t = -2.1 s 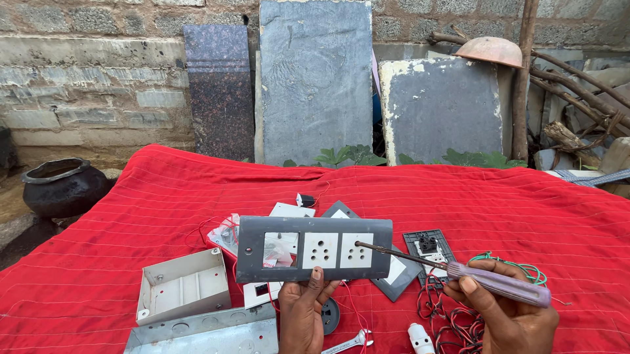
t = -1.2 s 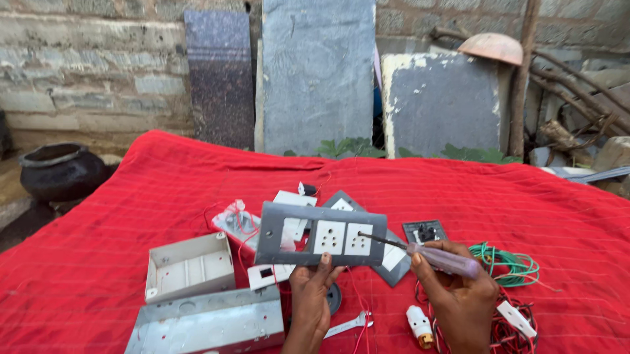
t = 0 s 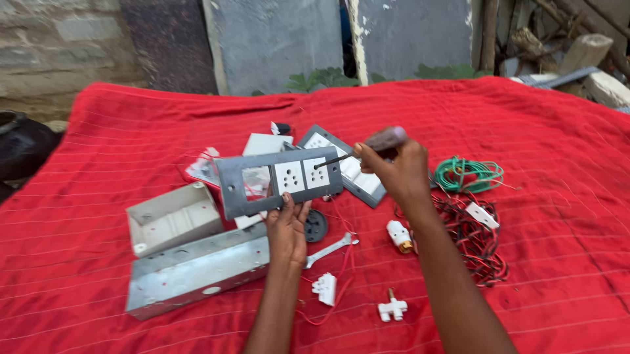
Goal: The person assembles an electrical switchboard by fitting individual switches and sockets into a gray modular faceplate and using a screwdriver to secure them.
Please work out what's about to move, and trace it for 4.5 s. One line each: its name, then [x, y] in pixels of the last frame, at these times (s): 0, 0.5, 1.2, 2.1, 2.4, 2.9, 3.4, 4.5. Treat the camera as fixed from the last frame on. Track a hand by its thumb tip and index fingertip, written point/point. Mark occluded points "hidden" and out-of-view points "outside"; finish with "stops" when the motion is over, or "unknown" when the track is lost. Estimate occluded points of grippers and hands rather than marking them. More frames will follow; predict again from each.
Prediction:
gray faceplate with two sockets and an empty slot: [282, 179] [289, 179] [300, 188] [314, 190] [318, 190] [317, 191] [322, 192] [325, 191]
screwdriver with a purple handle: [362, 149] [356, 164] [385, 189] [411, 194] [404, 196] [404, 197] [407, 195] [411, 199]
left hand: [285, 196]/[279, 181] [281, 189]/[284, 180] [307, 204]/[298, 189] [314, 205]/[313, 190] [295, 207]/[314, 190] [292, 208]/[313, 192] [309, 204]/[319, 193] [317, 206]/[320, 194]
right hand: [357, 147]/[365, 148] [352, 170]/[354, 158] [386, 199]/[390, 185] [414, 205]/[421, 190] [405, 200]/[412, 190] [405, 203]/[410, 193] [409, 204]/[418, 188] [412, 210]/[423, 192]

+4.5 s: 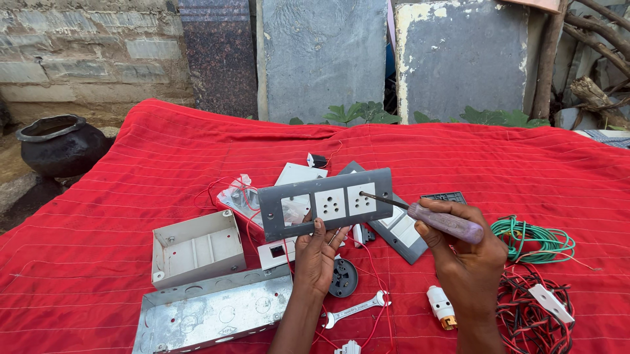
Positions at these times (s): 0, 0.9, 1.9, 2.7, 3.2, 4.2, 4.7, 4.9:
gray faceplate with two sockets and an empty slot: [327, 204] [332, 205] [326, 203] [326, 205] [337, 206] stops
screwdriver with a purple handle: [418, 211] [413, 210] [407, 218] [402, 229] [399, 227] [380, 228] stops
left hand: [320, 220]/[322, 206] [324, 221]/[325, 207] [319, 220]/[323, 207] [320, 221]/[322, 207] [328, 223]/[332, 212] stops
right hand: [421, 224]/[431, 204] [408, 219]/[429, 206] [406, 228]/[419, 210] [406, 239]/[410, 221] [403, 240]/[411, 221] [375, 240]/[394, 221] [379, 241]/[397, 221] [384, 245]/[402, 226]

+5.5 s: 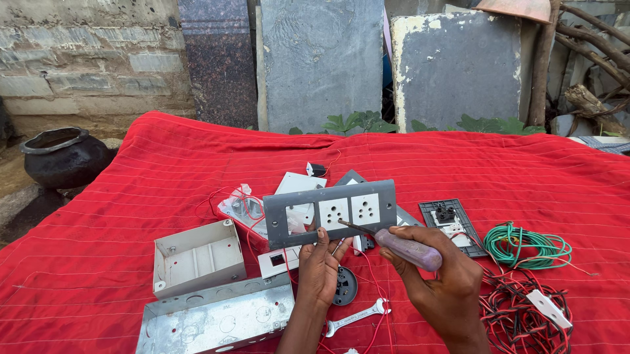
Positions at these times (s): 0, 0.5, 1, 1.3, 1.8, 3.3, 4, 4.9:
gray faceplate with two sockets and an empty slot: [331, 213] [331, 213] [328, 214] [330, 214] [325, 212] [376, 206] [372, 219] [374, 201]
screwdriver with a purple handle: [387, 239] [384, 239] [383, 244] [385, 243] [493, 219] [487, 241] [485, 240] [470, 241]
left hand: [322, 230]/[326, 217] [323, 230]/[326, 216] [321, 231]/[324, 217] [322, 231]/[325, 219] [317, 230]/[321, 218] [325, 228]/[325, 210] [309, 223]/[309, 210] [323, 230]/[315, 205]
right hand: [387, 251]/[401, 231] [381, 250]/[399, 229] [387, 259]/[383, 241] [387, 261]/[385, 242] [478, 213]/[497, 206] [442, 218]/[446, 213] [441, 219]/[443, 212] [443, 212]/[444, 210]

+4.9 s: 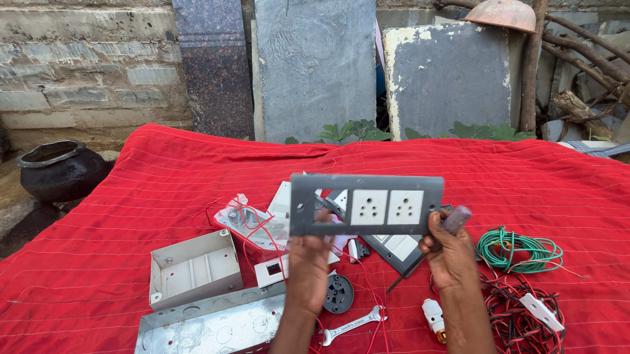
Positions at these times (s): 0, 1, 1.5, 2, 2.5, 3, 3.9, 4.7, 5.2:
gray faceplate with two sockets and an empty slot: [366, 206] [323, 225] [331, 228] [288, 221] [325, 229] [385, 265] [361, 256] [365, 264] [365, 264]
screwdriver with a purple handle: [431, 246] [450, 261] [448, 284] stops
long gray faceplate with switches and one socket: [390, 240] [390, 240] [390, 240] [378, 220] [391, 212] [454, 176] [379, 213] [360, 231] [359, 229]
left hand: [316, 236]/[308, 211] [324, 241]/[324, 226] [323, 238]/[330, 234] [269, 232]/[282, 225] [306, 234]/[321, 233] [369, 265]/[373, 257] [348, 253]/[328, 236] [329, 244]/[328, 235] [326, 244]/[327, 235]
right hand: [435, 215]/[436, 213] [452, 267]/[437, 255] [419, 242]/[435, 228] [416, 237]/[426, 227] [431, 225]/[439, 220] [512, 216]/[521, 209] [464, 226]/[458, 219] [417, 237]/[429, 218] [414, 249]/[432, 204]

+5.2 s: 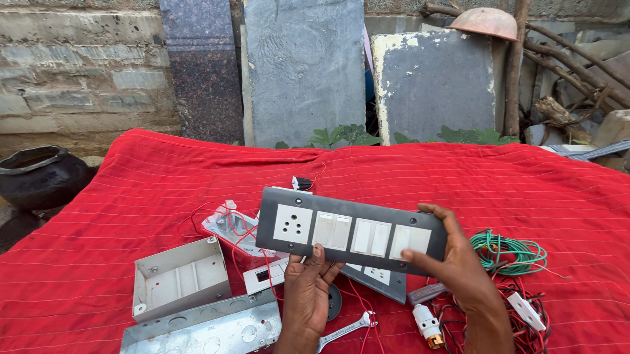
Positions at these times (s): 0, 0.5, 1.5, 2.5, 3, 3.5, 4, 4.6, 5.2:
long gray faceplate with switches and one socket: [351, 234] [356, 238] [332, 236] [328, 232] [331, 224] [336, 228] [332, 224] [336, 230] [340, 231]
left hand: [318, 248]/[319, 240] [323, 250]/[325, 241] [295, 245]/[301, 236] [297, 247]/[301, 236] [313, 242]/[302, 224] [321, 245]/[307, 228] [306, 241]/[301, 230] [296, 242]/[303, 235] [302, 243]/[308, 236]
right hand: [405, 253]/[422, 209] [407, 262]/[425, 212] [375, 234]/[385, 217] [371, 247]/[390, 205] [374, 238]/[390, 195] [362, 243]/[402, 197] [358, 241]/[399, 193] [382, 228]/[394, 200] [384, 224]/[401, 204]

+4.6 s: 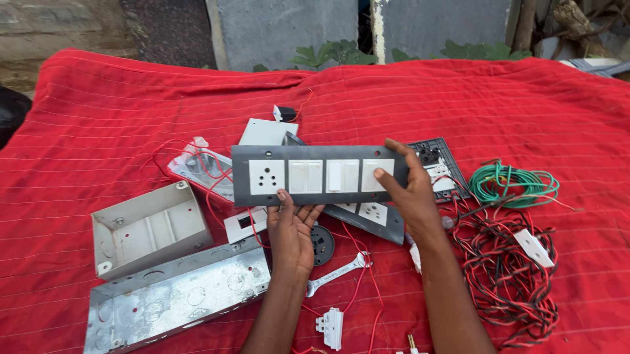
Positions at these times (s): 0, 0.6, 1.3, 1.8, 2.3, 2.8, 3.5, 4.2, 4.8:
long gray faceplate with switches and one socket: [323, 176] [328, 177] [341, 161] [335, 188] [320, 193] [323, 196] [326, 198] [323, 200] [338, 205]
left hand: [280, 192]/[288, 184] [287, 193]/[294, 186] [273, 188]/[262, 172] [237, 192]/[255, 173] [246, 190]/[256, 175] [259, 195]/[268, 179] [264, 195]/[272, 179] [256, 194]/[270, 177] [280, 195]/[290, 182]
right hand: [373, 173]/[386, 142] [376, 168]/[394, 146] [416, 160]/[415, 148] [413, 202]/[412, 194] [409, 189]/[388, 180] [320, 213]/[314, 194] [326, 211]/[323, 200] [313, 240]/[304, 189] [322, 206]/[319, 188]

